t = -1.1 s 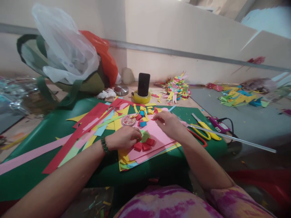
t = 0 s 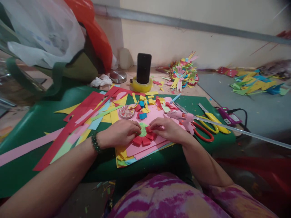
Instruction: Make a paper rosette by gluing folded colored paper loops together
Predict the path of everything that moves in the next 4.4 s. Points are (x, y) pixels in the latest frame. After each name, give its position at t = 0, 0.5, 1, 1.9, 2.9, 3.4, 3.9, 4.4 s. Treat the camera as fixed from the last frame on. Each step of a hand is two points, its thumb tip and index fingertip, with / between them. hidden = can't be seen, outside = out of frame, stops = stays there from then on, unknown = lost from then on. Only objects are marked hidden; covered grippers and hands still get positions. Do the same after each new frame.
red paper rosette with green center: (143, 134) (143, 134) (143, 134) (142, 134) (137, 135) stops
pink hot glue gun: (183, 117) (183, 117) (183, 117) (183, 117) (183, 117) (181, 118) (166, 135) (159, 132)
left hand: (136, 133)/(140, 138) (136, 133)/(139, 138) (136, 133)/(139, 138) (133, 130)/(140, 134) (136, 131)/(136, 137) (123, 124)/(133, 132) (129, 132)/(136, 137) (128, 133)/(135, 138)
right hand: (151, 130)/(149, 132) (152, 130)/(148, 133) (152, 130)/(147, 132) (154, 126)/(147, 128) (174, 135)/(180, 143) (178, 124)/(181, 125) (160, 142)/(155, 141) (155, 138)/(158, 143)

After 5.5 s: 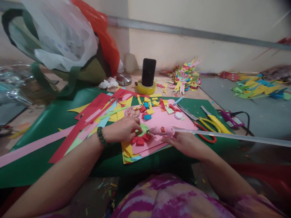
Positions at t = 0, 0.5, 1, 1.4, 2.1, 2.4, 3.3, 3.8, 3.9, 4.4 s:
pink hot glue gun: (163, 131) (167, 132) (180, 116) stops
red paper loop: (142, 109) (142, 109) (142, 109) (142, 109) (142, 109) (143, 111) (144, 117) (150, 128) (149, 129) (148, 132)
right hand: (160, 135)/(170, 144) (164, 137)/(172, 144) (177, 119)/(179, 123) (185, 129)/(190, 136) (200, 175)/(195, 176) (149, 125)/(143, 127) (149, 118)/(145, 117) (153, 132)/(148, 128) (153, 132)/(147, 132) (151, 133)/(147, 134)

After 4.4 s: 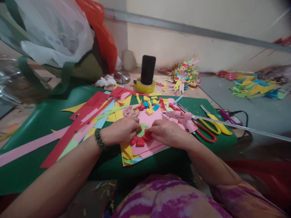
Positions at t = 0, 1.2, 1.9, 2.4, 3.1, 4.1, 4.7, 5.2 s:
pink hot glue gun: (181, 116) (181, 116) (181, 116) (181, 116) (181, 116) (181, 116) (179, 116) (167, 131)
left hand: (134, 131)/(136, 137) (134, 131)/(137, 137) (126, 115)/(137, 114) (123, 111)/(131, 112) (123, 111)/(132, 112) (130, 124)/(138, 129) (132, 132)/(134, 138) (132, 132)/(134, 139)
right hand: (151, 133)/(146, 134) (152, 132)/(145, 133) (156, 128)/(148, 131) (157, 125)/(150, 130) (153, 128)/(147, 132) (152, 135)/(151, 134) (173, 122)/(176, 122) (163, 137)/(161, 137)

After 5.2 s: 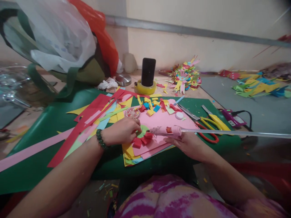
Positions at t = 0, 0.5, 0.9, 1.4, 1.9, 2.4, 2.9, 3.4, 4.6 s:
pink hot glue gun: (168, 131) (165, 132) (164, 129) (165, 129) (163, 127) (168, 129) (174, 115) (175, 115) (176, 114)
right hand: (164, 137)/(162, 138) (162, 136)/(170, 142) (161, 134)/(169, 141) (165, 135)/(175, 142) (162, 133)/(171, 140) (167, 133)/(171, 138) (170, 119)/(175, 123) (188, 118)/(181, 119) (228, 130)/(226, 126)

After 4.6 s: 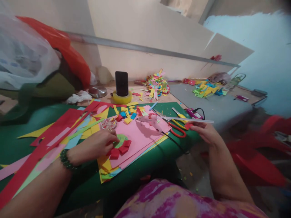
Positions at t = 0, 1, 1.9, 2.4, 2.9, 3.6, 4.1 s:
red paper loop: (188, 126) (124, 139) (125, 139) (126, 139) (126, 140) (127, 139) hidden
left hand: (110, 144)/(111, 151) (110, 145)/(113, 151) (111, 146)/(113, 152) (112, 146)/(116, 150) (112, 146)/(116, 151) (110, 145)/(116, 149) (109, 129)/(109, 132)
right hand: (188, 126)/(188, 123) (127, 140)/(125, 139) (126, 139)/(124, 141) (130, 137)/(125, 142) (129, 136)/(124, 139) (133, 131)/(127, 135) (126, 131)/(127, 131)

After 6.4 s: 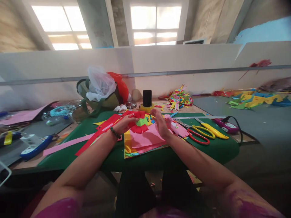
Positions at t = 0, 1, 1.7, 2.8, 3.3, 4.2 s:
red paper rosette with green center: (140, 122) (126, 118) (141, 136) (138, 137) (139, 137) (137, 137)
pink hot glue gun: (168, 120) (168, 120) (185, 109) (187, 112) (182, 108) (182, 108)
blue paper loop: (154, 120) (154, 120) (154, 120) (154, 120) (152, 121) (167, 129)
left hand: (140, 120)/(140, 118) (126, 115)/(127, 112) (139, 132)/(145, 122) (137, 131)/(142, 121) (135, 134)/(145, 123) (128, 116)/(131, 117)
right hand: (153, 113)/(149, 111) (202, 127)/(199, 129) (181, 118)/(189, 122) (191, 119)/(200, 123) (154, 119)/(147, 117) (156, 111)/(153, 112)

